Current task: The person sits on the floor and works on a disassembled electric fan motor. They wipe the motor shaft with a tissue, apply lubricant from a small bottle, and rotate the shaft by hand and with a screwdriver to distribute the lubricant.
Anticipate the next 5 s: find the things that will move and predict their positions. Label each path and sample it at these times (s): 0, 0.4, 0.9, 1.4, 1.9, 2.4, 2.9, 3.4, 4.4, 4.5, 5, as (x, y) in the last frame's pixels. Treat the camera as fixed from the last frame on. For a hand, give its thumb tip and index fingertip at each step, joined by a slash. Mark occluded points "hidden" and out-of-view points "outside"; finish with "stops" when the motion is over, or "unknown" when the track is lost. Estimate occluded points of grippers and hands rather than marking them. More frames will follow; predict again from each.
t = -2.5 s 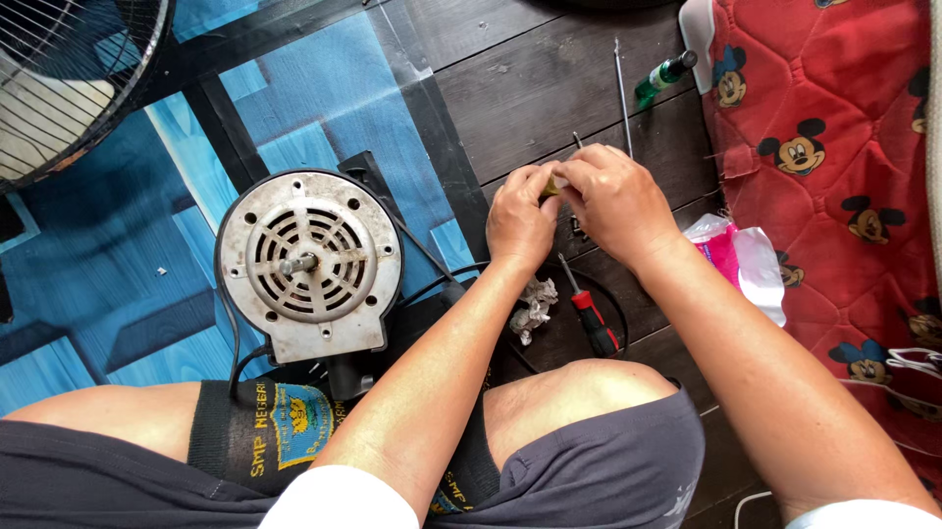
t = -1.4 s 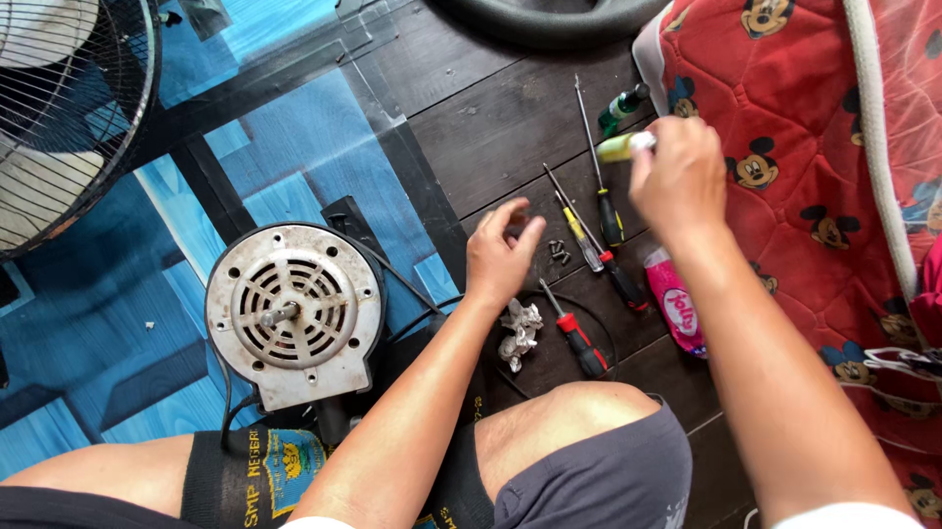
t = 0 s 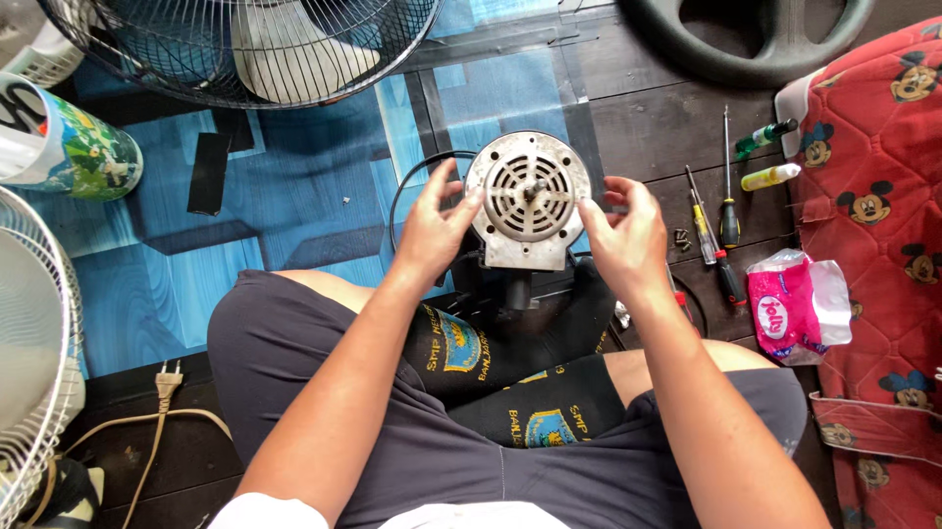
crumpled white tissue: (620, 313) (620, 313) (620, 313) (635, 301) (643, 295) (649, 256) (595, 199) (565, 183) (596, 182) (590, 208) (627, 185)
left hand: (482, 194)/(451, 157) (515, 227)/(466, 148) (498, 212)/(448, 154) (484, 205)/(447, 156) (482, 201)/(449, 154) (493, 210)/(460, 156) (506, 218)/(471, 158) (501, 221)/(471, 165) (502, 220)/(474, 162) (500, 220)/(472, 163) (480, 215)/(460, 176)
right hand: (584, 197)/(607, 175) (563, 170)/(569, 149) (686, 171)/(694, 164) (647, 296)/(646, 277) (644, 291)/(652, 292) (642, 253)/(659, 251) (601, 226)/(590, 195) (568, 194)/(568, 174) (608, 193)/(609, 182) (591, 217)/(593, 205) (625, 188)/(624, 174)

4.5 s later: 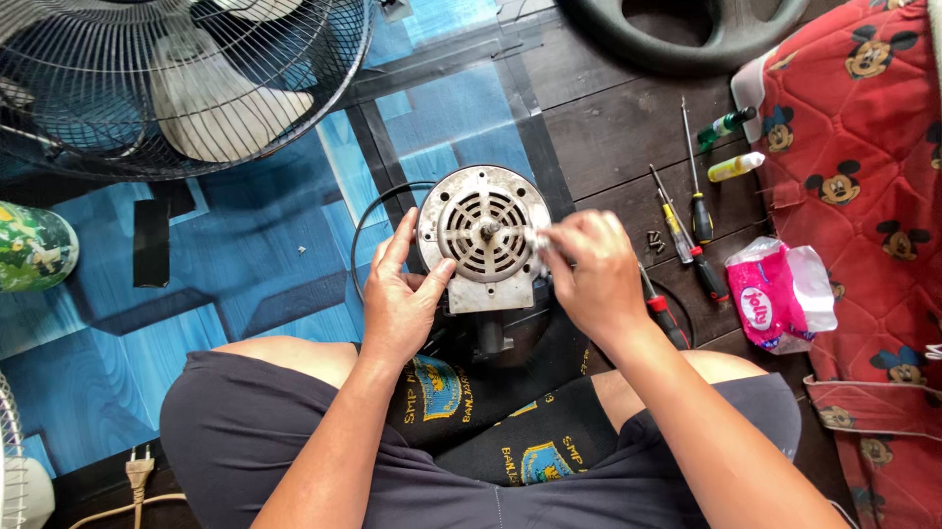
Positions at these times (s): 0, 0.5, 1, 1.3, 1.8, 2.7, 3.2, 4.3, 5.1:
crumpled white tissue: (539, 244) (572, 218) (463, 286) (429, 281) (438, 278) (417, 218) (523, 194) (534, 252) (515, 173)
left hand: (450, 264)/(412, 208) (429, 260)/(402, 221) (415, 249)/(418, 224) (409, 246)/(418, 226) (374, 244)/(417, 227) (439, 268)/(420, 230) stops
right hand: (542, 249)/(543, 236) (572, 217)/(570, 201) (478, 298)/(469, 281) (447, 292)/(433, 272) (452, 294)/(439, 273) (436, 224)/(435, 211) (521, 208)/(517, 193) (530, 268)/(525, 253) (516, 185)/(516, 172)

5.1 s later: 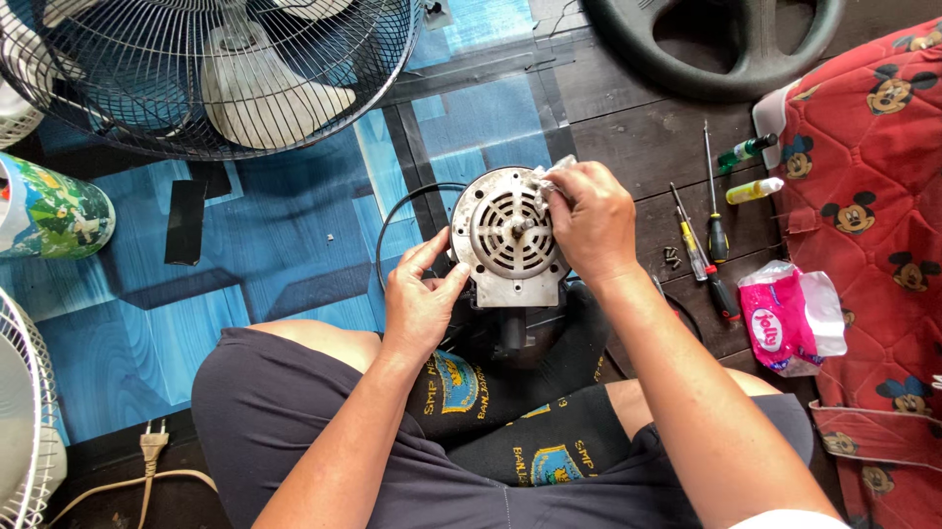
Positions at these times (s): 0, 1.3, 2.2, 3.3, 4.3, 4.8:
crumpled white tissue: (551, 178) (602, 182) (613, 228) hidden hidden hidden
round metal fan motor: (512, 232) (509, 230) (518, 234) (508, 227) (553, 234) (554, 232)
left hand: (465, 265)/(448, 225) (451, 261)/(430, 221) (502, 271)/(445, 197) (516, 284)/(450, 185) (560, 282)/(503, 180) (561, 283)/(503, 180)
right hand: (550, 189)/(551, 177) (612, 174)/(599, 169) (624, 188)/(627, 184) (512, 229)/(542, 214) (577, 239)/(602, 237) (572, 242)/(594, 234)

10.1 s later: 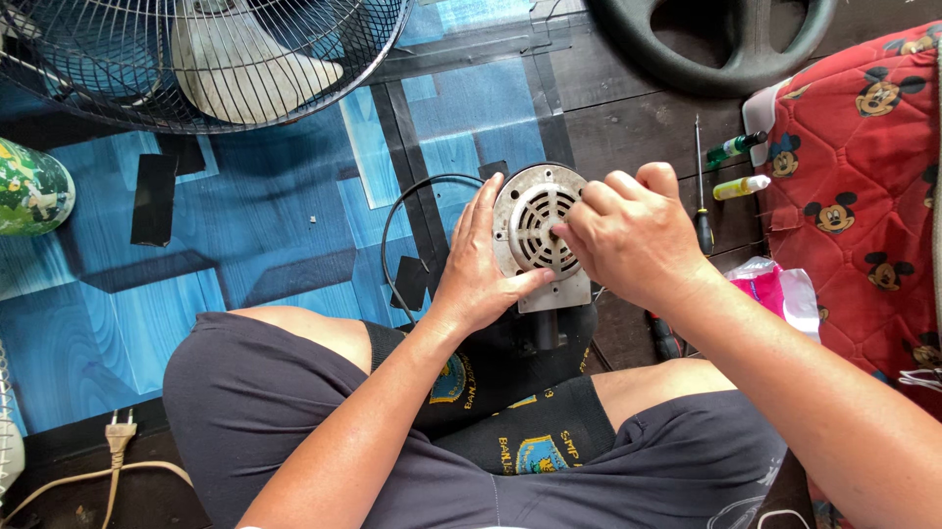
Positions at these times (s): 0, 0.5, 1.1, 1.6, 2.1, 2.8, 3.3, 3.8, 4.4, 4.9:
round metal fan motor: (546, 229) (544, 229) (543, 227) (533, 225) (565, 226) (565, 226) (565, 226) (553, 248) (532, 229) (541, 229)
left hand: (553, 280)/(495, 176) (551, 278)/(492, 175) (549, 278)/(492, 174) (535, 271)/(474, 166) (623, 469)/(651, 432) (512, 398)/(523, 379) (526, 302)/(519, 275) (512, 276)/(467, 216) (537, 286)/(471, 183) (544, 283)/(476, 180)
right hand: (560, 228)/(589, 234) (556, 231)/(586, 231) (553, 225)/(591, 233) (651, 218)/(663, 217) (553, 397)/(569, 367) (733, 406)/(739, 395) outside (578, 267)/(584, 233) (544, 235)/(550, 220) (553, 227)/(567, 222)

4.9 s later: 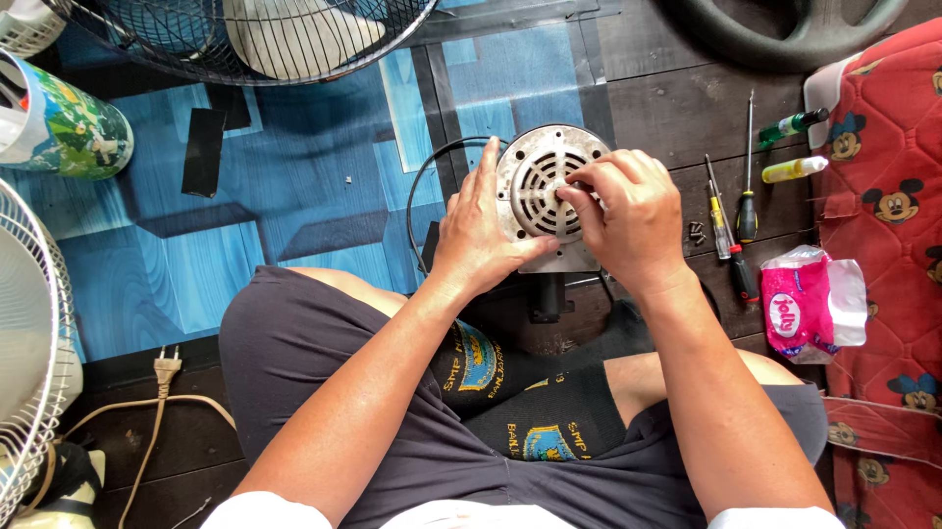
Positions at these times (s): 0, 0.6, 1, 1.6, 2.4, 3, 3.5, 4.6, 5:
round metal fan motor: (553, 193) (599, 200) (587, 207) stops
left hand: (553, 249)/(489, 138) (599, 244)/(558, 131) (600, 256)/(535, 161) stops
right hand: (563, 187)/(578, 182) (628, 198)/(642, 201) (619, 210)/(633, 206) (613, 189)/(638, 204) (609, 202)/(631, 203) (603, 193)/(633, 207) (603, 204)/(627, 197) (603, 200)/(633, 202) (607, 194)/(632, 201)

